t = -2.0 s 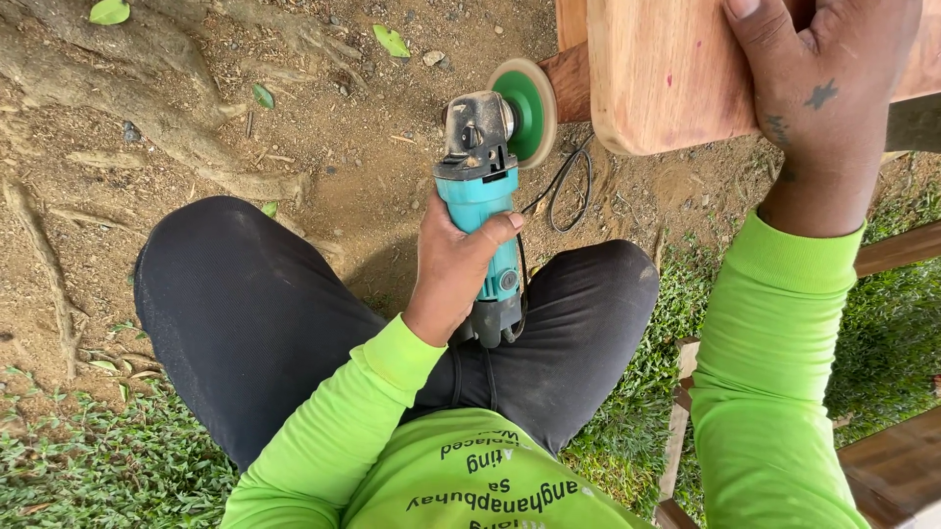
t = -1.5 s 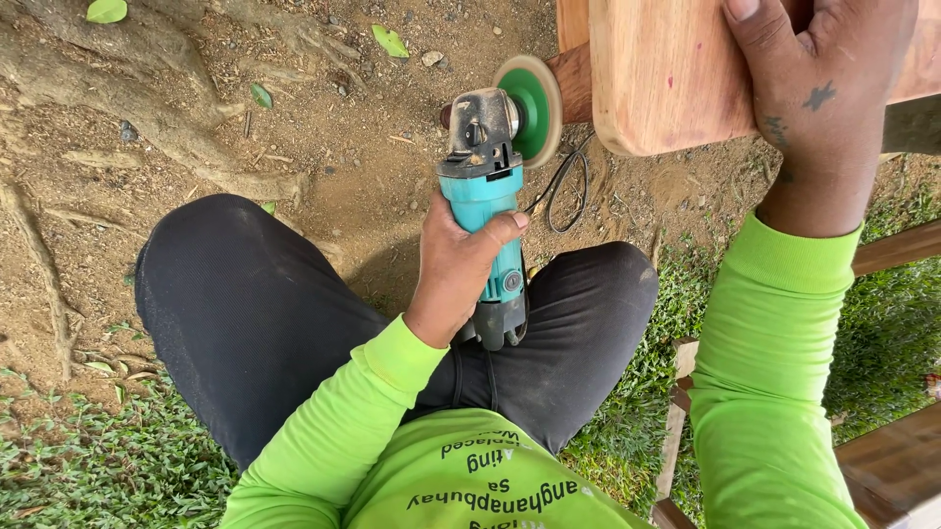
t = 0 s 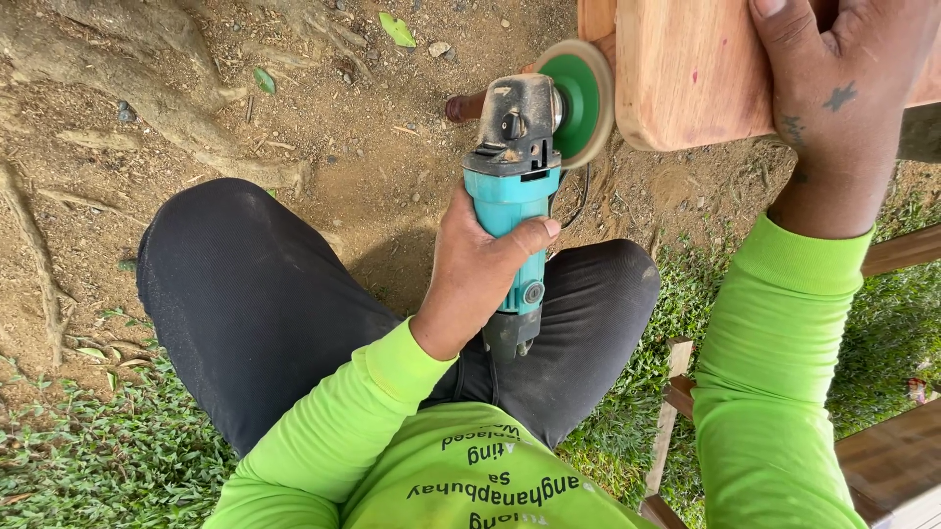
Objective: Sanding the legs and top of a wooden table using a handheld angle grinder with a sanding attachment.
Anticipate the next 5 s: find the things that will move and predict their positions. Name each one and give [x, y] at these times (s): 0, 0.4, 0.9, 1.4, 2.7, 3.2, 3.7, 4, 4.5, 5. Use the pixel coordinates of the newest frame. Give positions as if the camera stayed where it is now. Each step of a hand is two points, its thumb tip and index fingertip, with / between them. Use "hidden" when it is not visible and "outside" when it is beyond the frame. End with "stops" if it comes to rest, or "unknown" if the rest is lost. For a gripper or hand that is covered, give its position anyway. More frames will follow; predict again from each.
teal angle grinder with green sanding disc: [512, 197] [438, 179] [374, 179] [351, 172] [410, 167] [406, 170] [357, 170] [355, 170] [377, 169] [403, 174]
small wooden table with turned legs: [728, 66] [728, 66] [728, 66] [728, 66] hidden hidden outside outside outside outside
left hand: [550, 223]/[524, 180] [475, 196]/[448, 163] [412, 186]/[376, 149] [391, 179]/[349, 148] [444, 182]/[410, 140] [441, 182]/[408, 147] [395, 173]/[358, 142] [395, 172]/[355, 140] [418, 179]/[386, 140] [429, 186]/[413, 161]
right hand: [776, 27]/[799, 7] [771, 30]/outside [610, 242]/[638, 172] [525, 172]/[534, 112] unknown

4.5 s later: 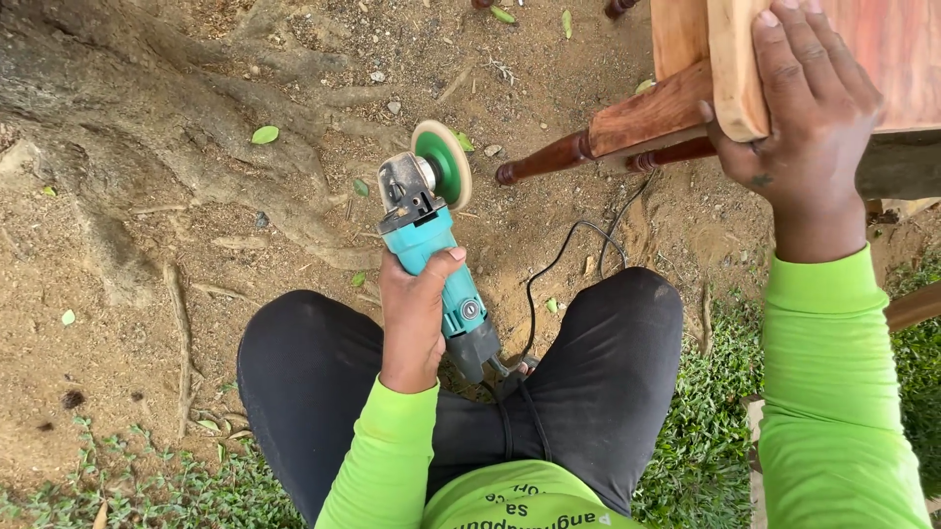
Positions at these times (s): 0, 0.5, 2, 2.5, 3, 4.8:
teal angle grinder with green sanding disc: [423, 245] [445, 249] [457, 241] [465, 243] [489, 251] [486, 233]
small wooden table with turned legs: [765, 66] [861, 62] [799, 105] [727, 121] [689, 129] hidden
left hand: [457, 252]/[431, 222] [466, 258]/[453, 237] [480, 253]/[463, 231] [491, 257]/[473, 231] [517, 270]/[499, 242] [507, 249]/[495, 221]
right hand: [726, 91]/[773, 33] [868, 93]/outside [831, 115]/[848, 89] unknown

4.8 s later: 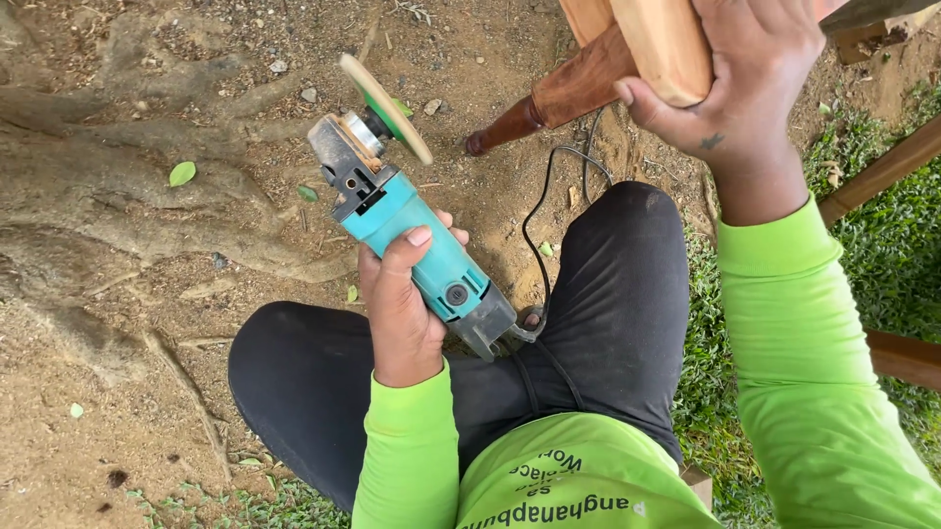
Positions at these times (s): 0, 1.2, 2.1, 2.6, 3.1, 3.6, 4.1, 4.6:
teal angle grinder with green sanding disc: [396, 222] [435, 311] [712, 421] [787, 387] [733, 303] [697, 285] [713, 304] [690, 312]
left hand: [417, 234]/[407, 203] [475, 336]/[437, 298] [706, 478]/[695, 407] [810, 106]/[768, 6] [617, 81]/[664, 28] [666, 49]/[732, 28] [666, 47]/[780, 3] [854, 153]/[825, 42]

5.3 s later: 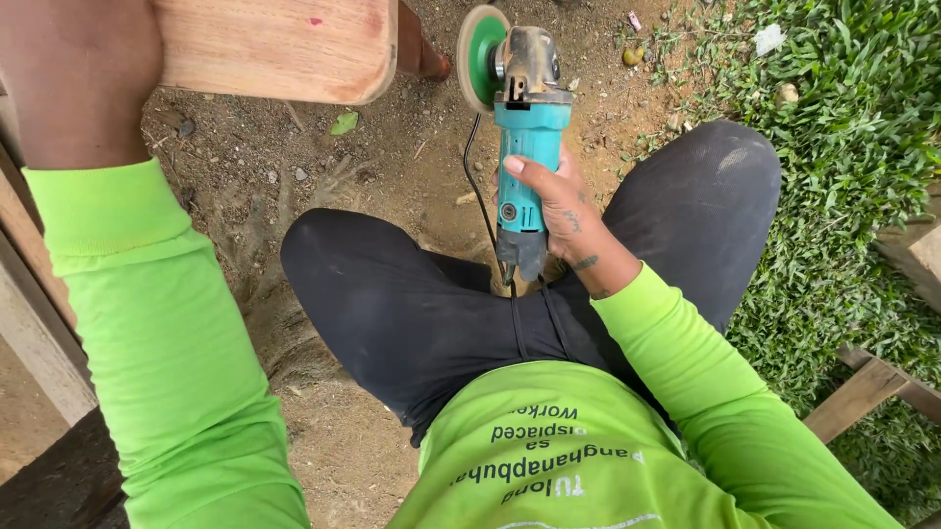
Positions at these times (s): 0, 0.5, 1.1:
teal angle grinder with green sanding disc: [528, 135] [547, 131] [526, 156]
left hand: outside/[112, 10] outside outside
right hand: [513, 161]/[516, 139] [531, 157]/[533, 138] [509, 188]/[511, 159]

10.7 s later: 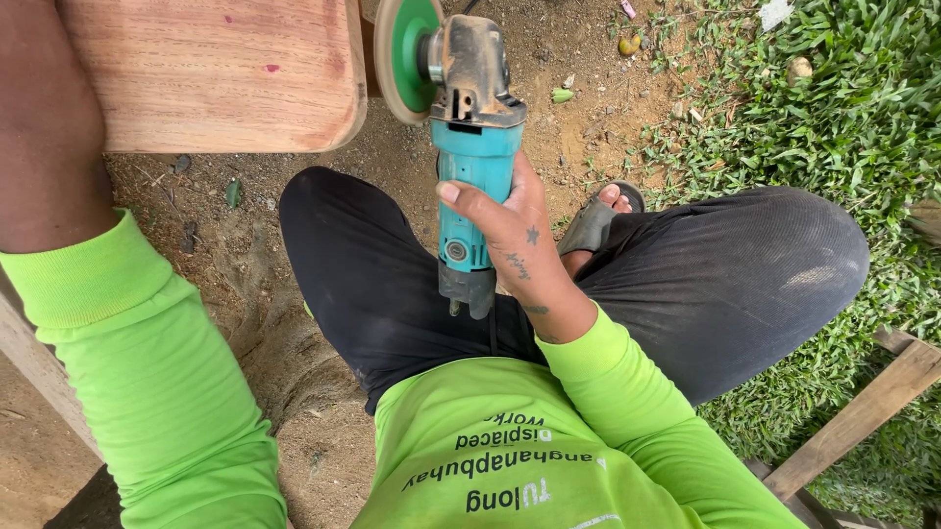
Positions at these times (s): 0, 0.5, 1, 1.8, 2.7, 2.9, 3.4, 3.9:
teal angle grinder with green sanding disc: [473, 151] [506, 148] [546, 147] [492, 264] [190, 452] [217, 447] [232, 432] [260, 443]
small wooden table with turned legs: [206, 71] [206, 71] [206, 71] [206, 71] [206, 71] outside outside outside
right hand: [445, 193]/[458, 143] [487, 180]/[492, 154] [517, 173]/[531, 148] [603, 334]/[531, 193] outside outside [10, 89]/outside outside

